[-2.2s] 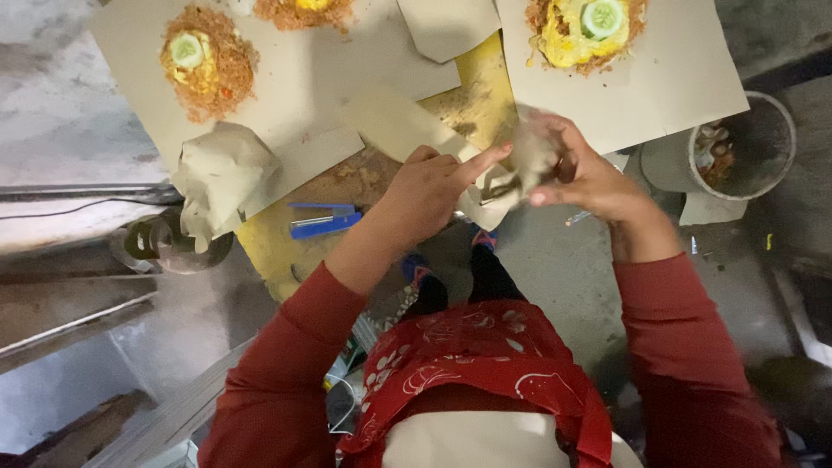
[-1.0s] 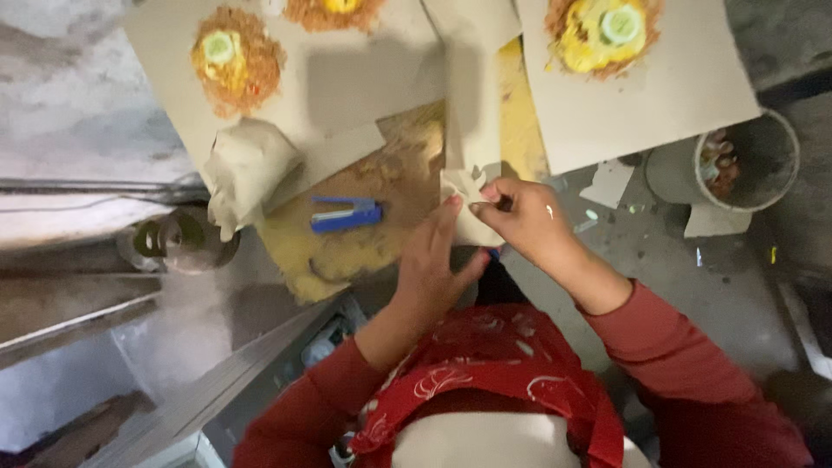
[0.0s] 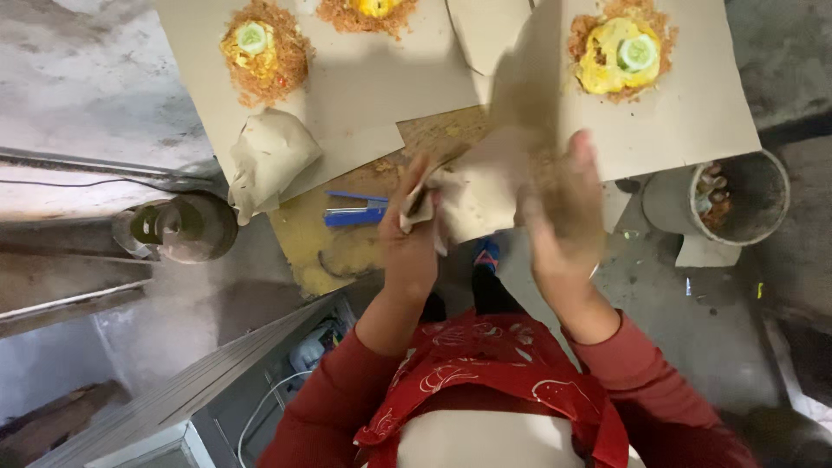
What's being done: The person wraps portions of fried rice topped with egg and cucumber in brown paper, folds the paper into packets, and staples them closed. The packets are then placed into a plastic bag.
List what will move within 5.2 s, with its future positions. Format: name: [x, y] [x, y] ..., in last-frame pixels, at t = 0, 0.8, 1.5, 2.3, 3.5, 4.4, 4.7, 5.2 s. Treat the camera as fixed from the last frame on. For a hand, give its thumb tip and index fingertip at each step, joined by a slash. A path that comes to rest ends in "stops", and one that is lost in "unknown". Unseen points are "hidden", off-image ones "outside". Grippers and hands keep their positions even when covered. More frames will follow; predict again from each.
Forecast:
blue stapler: [356, 211] [356, 211] [365, 199] [404, 183] [422, 177] stops
fried rice in brown paper: [471, 195] [465, 221] [317, 267] [328, 196] [314, 205] stops
fried rice in brown paper: [624, 55] [624, 55] [624, 55] [624, 55] [639, 51] [601, 100] [606, 97] [634, 76]
left hand: [440, 206]/[425, 164] [445, 244]/[436, 198] [289, 280]/[249, 263] [324, 218]/[283, 205] [574, 57]/outside [620, 178]/[611, 152] [592, 171]/[598, 150] [598, 97]/[604, 100]
right hand: [514, 196]/[556, 148] [483, 236]/[483, 180] [353, 206]/[351, 184] [389, 215]/[389, 162] [708, 26]/[703, 31] [596, 14]/[591, 10] [596, 14]/[584, 3] [650, 60]/[639, 58]

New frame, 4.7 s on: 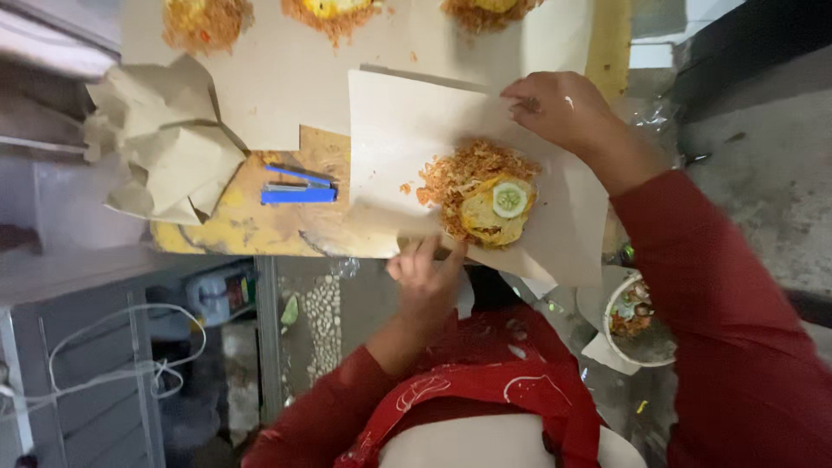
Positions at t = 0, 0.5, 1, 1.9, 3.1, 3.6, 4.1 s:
fried rice in brown paper: [484, 195] [498, 191] [516, 191] [506, 185] [435, 211] [421, 213] [426, 235]
left hand: [454, 254]/[463, 238] [477, 191]/[483, 196] [476, 194]/[497, 187] [480, 182]/[504, 157] [463, 318]/[430, 264] [380, 263]/[376, 244] [368, 253]/[366, 224]
right hand: [512, 114]/[510, 97] [517, 183]/[515, 175] [556, 228]/[559, 187] [554, 185]/[589, 158] [448, 269]/[455, 251] [439, 271]/[432, 260] [473, 241]/[464, 220]

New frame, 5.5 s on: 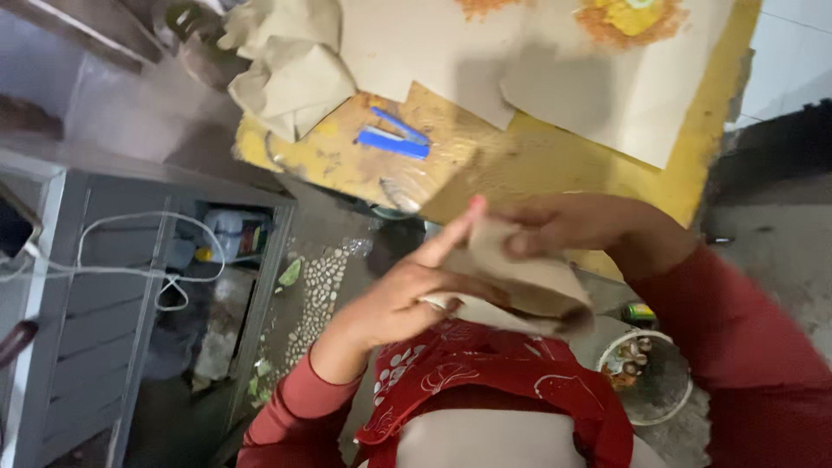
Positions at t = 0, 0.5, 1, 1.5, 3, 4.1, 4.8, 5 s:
blue stapler: [394, 137] [382, 132] [421, 214] [420, 156] [457, 172] stops
fried rice in brown paper: [514, 279] [358, 220] [357, 218] [361, 158] [351, 136] stops
fried rice in brown paper: [630, 18] [630, 18] [630, 18] [630, 18] [617, 115] [567, 160] stops
left hand: [450, 305]/[478, 296] [330, 247]/[332, 209] [359, 245]/[354, 205] [337, 170]/[326, 145] [532, 112]/[481, 79] [489, 214]/[462, 195] [536, 230]/[544, 246] [550, 214]/[557, 220]
right hand: [514, 242]/[506, 245] [379, 148]/[371, 104] [423, 250]/[414, 182] [406, 191]/[417, 133] [645, 256]/[638, 244] [518, 117]/[510, 109] [598, 102]/[605, 77] [605, 110]/[616, 97]

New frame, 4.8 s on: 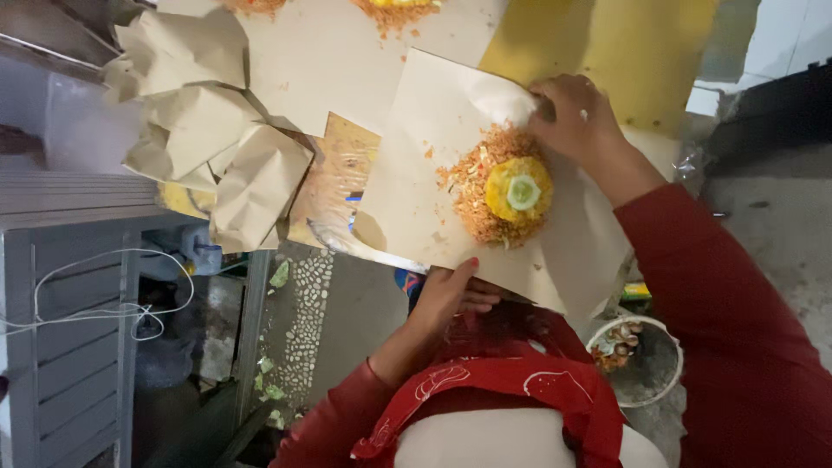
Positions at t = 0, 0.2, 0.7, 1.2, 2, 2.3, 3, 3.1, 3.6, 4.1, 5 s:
fried rice in brown paper: [504, 190] [508, 192] [496, 197] [582, 207] [553, 181] [553, 196] [531, 200] [531, 204] [512, 223] [478, 242] [482, 308]
left hand: [475, 261]/[488, 273] [487, 244]/[500, 245] [507, 218]/[508, 199] [521, 185]/[565, 158] [540, 177]/[564, 117] [523, 186]/[564, 135] [518, 218]/[581, 199] [522, 215]/[589, 195] [489, 282]/[496, 219] [447, 258]/[455, 228] [444, 247]/[467, 225]
right hand: [533, 119]/[538, 92] [533, 136]/[546, 119] [529, 194]/[524, 181] [545, 266]/[541, 247] [526, 202]/[542, 168] [625, 193]/[633, 170] [555, 190]/[575, 177] [557, 196]/[561, 185] [513, 240]/[533, 247] [499, 258]/[488, 261] [500, 306]/[488, 271]

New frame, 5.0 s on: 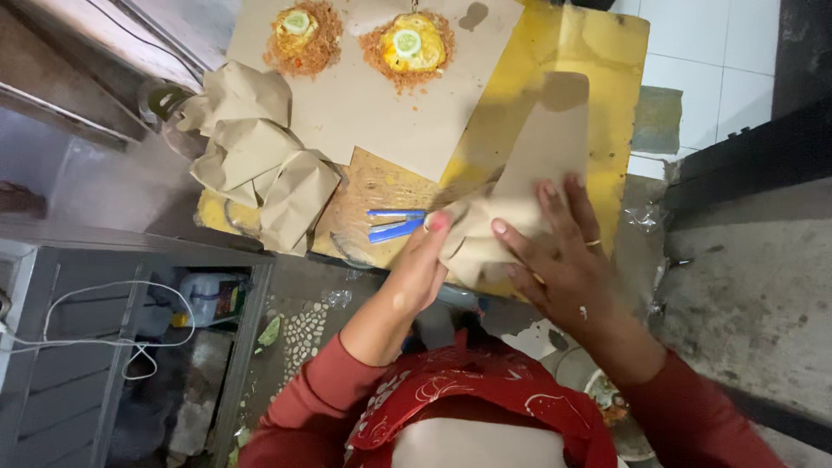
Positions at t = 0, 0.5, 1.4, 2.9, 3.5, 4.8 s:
blue stapler: [395, 225] [395, 225] [388, 264] [411, 226] stops
fried rice in brown paper: [501, 221] [469, 248] [346, 272] [343, 195] [364, 144] [368, 138]
fried rice in brown paper: [410, 49] [410, 49] [410, 49] [410, 54] [510, 124] [497, 137]
left hand: [457, 223]/[474, 209] [439, 272]/[461, 242] [348, 275]/[330, 244] [329, 211]/[326, 199] [350, 162]/[347, 160] [496, 154]/[442, 145]
right hand: [506, 265]/[496, 228] [484, 259]/[474, 221] [383, 295]/[375, 238] [469, 167]/[462, 160] [635, 180]/[627, 183] [536, 142]/[531, 133]

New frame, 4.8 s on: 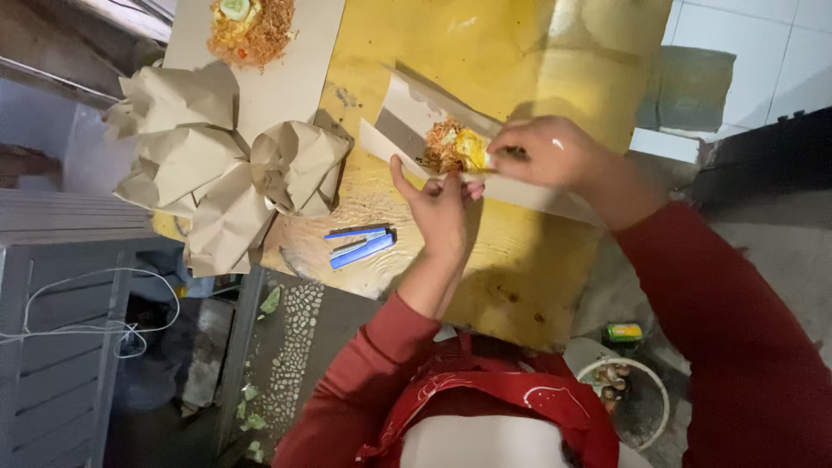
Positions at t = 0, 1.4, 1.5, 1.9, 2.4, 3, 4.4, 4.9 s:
fried rice in brown paper: [462, 149] [491, 187] [489, 188] [498, 188] [481, 197] [469, 177] [495, 214] [463, 251]
left hand: [455, 173]/[399, 157] [495, 164]/[539, 126] [493, 163]/[533, 128] [486, 171]/[531, 138] [462, 215]/[521, 213] [466, 222]/[477, 183] [442, 241]/[458, 215] [452, 263]/[444, 229]
right hand: [502, 161]/[499, 149] [497, 205]/[551, 184] [502, 216]/[534, 175] [554, 214]/[579, 193] [530, 198]/[535, 190] [492, 221]/[496, 213] [473, 283]/[473, 242] [483, 280]/[475, 220]

